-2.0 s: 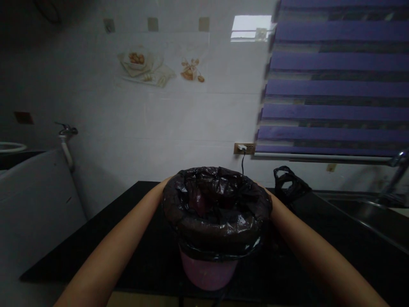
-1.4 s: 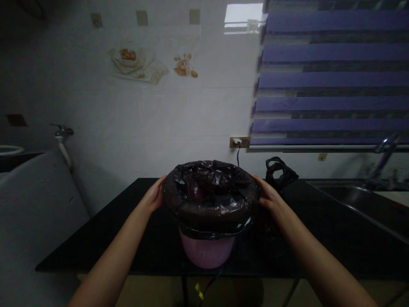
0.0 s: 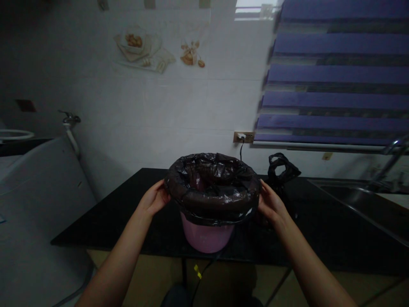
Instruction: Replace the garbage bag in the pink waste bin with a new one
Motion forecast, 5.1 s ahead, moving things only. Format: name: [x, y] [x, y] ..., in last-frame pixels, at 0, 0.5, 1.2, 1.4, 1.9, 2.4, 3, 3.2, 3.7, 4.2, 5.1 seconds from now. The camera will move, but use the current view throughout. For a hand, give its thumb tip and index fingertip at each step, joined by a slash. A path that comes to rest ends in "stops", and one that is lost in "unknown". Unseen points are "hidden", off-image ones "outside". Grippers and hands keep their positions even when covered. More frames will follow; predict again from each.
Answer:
left hand: [167, 181]/[171, 179] [168, 184]/[170, 181] [167, 187]/[169, 183] [168, 190]/[170, 185] [169, 194]/[169, 192] [179, 208]/[180, 197] [179, 210]/[174, 202] [181, 211]/[179, 202] [187, 216]/[184, 203] [194, 224]/[190, 212] [186, 218]/[186, 219]

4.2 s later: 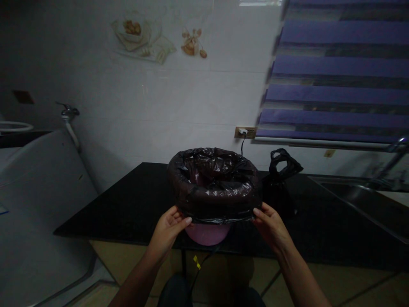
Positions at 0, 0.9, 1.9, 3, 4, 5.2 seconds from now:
left hand: [194, 217]/[190, 206] [186, 211]/[186, 213] [184, 212]/[180, 210] [165, 186]/[165, 186] [166, 181]/[168, 181] [166, 180]/[170, 178]
right hand: [252, 208]/[248, 201] [251, 211]/[249, 209] [248, 212]/[246, 209] [255, 181]/[253, 183] [251, 179]/[253, 181] [245, 178]/[247, 178]

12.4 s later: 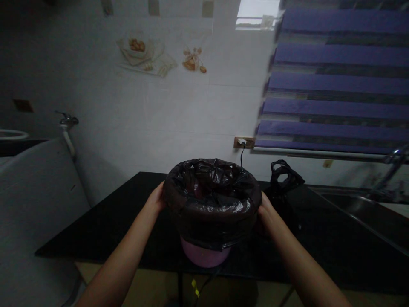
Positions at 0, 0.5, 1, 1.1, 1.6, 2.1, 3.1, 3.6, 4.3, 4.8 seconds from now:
black garbage bag: [212, 198] [212, 197] [211, 196] [211, 196] [212, 195] [213, 195] [214, 194] [216, 193] [220, 206] [224, 223]
left hand: [172, 182]/[177, 180] [169, 181]/[174, 182] [168, 187]/[170, 188] [167, 188]/[167, 190] [166, 177]/[163, 176] [172, 173]/[168, 178] [171, 176]/[169, 179] [173, 175]/[171, 177] [167, 181]/[167, 185] [158, 197]/[159, 200]
right hand: [242, 185]/[241, 183] [248, 186]/[245, 188] [251, 192]/[253, 195] [252, 193]/[254, 195] [255, 177]/[258, 180] [249, 174]/[250, 178] unknown

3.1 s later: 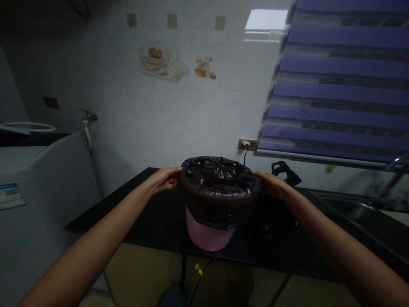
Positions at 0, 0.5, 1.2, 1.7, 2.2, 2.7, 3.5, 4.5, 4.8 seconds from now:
pink waste bin: [212, 225] [212, 223] [213, 224] [218, 225] [223, 230] [224, 238] [230, 244] [231, 245] [233, 244]
black garbage bag: [219, 187] [221, 186] [224, 196] [227, 207] [230, 217] [232, 234] [234, 257] [236, 271] [238, 272]
left hand: [182, 169]/[180, 171] [183, 168]/[182, 170] [180, 172]/[180, 175] [175, 183]/[175, 185] [169, 198]/[168, 200] [165, 213]/[164, 214] [165, 248]/[165, 237] [155, 286]/[154, 269] [166, 293]/[166, 283]

